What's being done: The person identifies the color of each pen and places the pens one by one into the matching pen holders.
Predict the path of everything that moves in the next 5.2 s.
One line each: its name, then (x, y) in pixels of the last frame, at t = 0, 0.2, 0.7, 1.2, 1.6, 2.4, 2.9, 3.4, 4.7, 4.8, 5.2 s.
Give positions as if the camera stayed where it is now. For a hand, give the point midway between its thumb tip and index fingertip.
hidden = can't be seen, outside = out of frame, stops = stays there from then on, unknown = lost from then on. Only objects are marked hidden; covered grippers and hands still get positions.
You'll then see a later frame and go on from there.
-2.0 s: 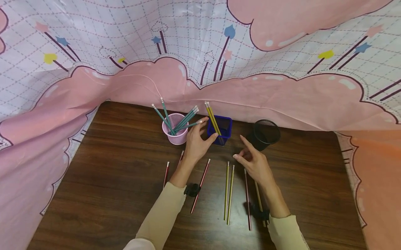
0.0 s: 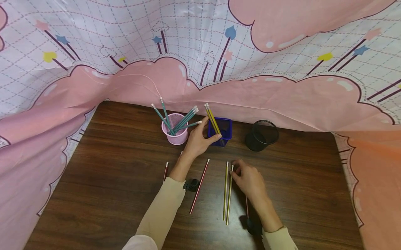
yellow pencil: (229, 194) (229, 194) (229, 193) (235, 185) (232, 180) (235, 158) (237, 142) (244, 124) (231, 122) stops
right hand: (234, 167) (234, 167) (237, 168) (240, 157) (241, 153) (249, 134) (253, 119) (262, 106) (251, 106) (252, 107) (257, 114)

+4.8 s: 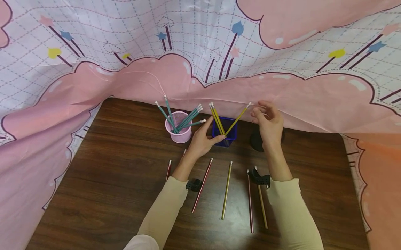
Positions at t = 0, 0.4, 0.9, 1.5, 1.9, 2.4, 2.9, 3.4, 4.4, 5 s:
right hand: (258, 106) (263, 113) (266, 123) (273, 135) (270, 139) (269, 148) (268, 152) (270, 158) (263, 171) (261, 175)

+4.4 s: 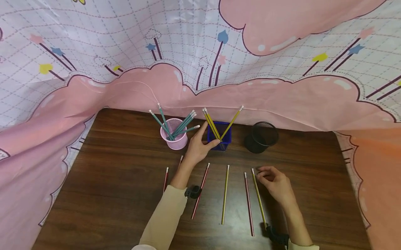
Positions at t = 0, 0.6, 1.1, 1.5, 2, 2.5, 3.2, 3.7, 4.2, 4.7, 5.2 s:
yellow pencil: (259, 199) (262, 198) (258, 193) (254, 188) (252, 184) (252, 177) (250, 160) (248, 154) (249, 142) (247, 136) (243, 128)
right hand: (259, 173) (257, 177) (259, 172) (260, 166) (259, 160) (259, 154) (261, 139) (260, 133) (262, 122) (261, 117) (259, 112)

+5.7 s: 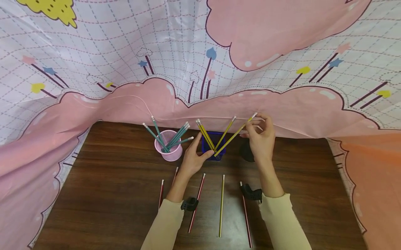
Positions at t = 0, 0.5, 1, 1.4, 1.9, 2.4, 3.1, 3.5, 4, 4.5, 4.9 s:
yellow pencil: (236, 135) (238, 132) (233, 135) (224, 142) stops
right hand: (252, 120) (256, 120) (250, 124) (244, 126) (247, 134) (247, 144) (242, 160) (235, 167) (227, 177) (224, 180) (224, 180)

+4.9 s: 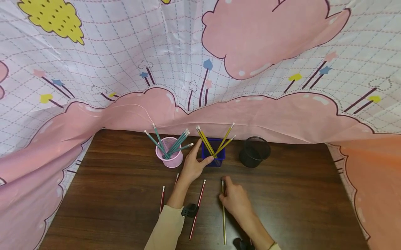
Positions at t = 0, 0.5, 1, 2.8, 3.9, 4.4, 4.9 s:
yellow pencil: (224, 212) (223, 212) (225, 207) hidden (231, 145) (233, 141) (234, 136)

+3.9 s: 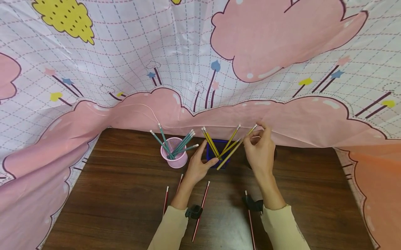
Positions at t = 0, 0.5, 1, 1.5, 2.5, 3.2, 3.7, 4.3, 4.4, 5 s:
yellow pencil: (237, 147) (239, 143) (240, 138) (231, 150) stops
left hand: (214, 148) (214, 148) (214, 149) (214, 149) (212, 157) (207, 167) (205, 171) (192, 175) (191, 175) (172, 179)
right hand: (254, 129) (257, 127) (257, 124) (250, 125) (260, 133) (267, 141) (267, 144) (264, 148) stops

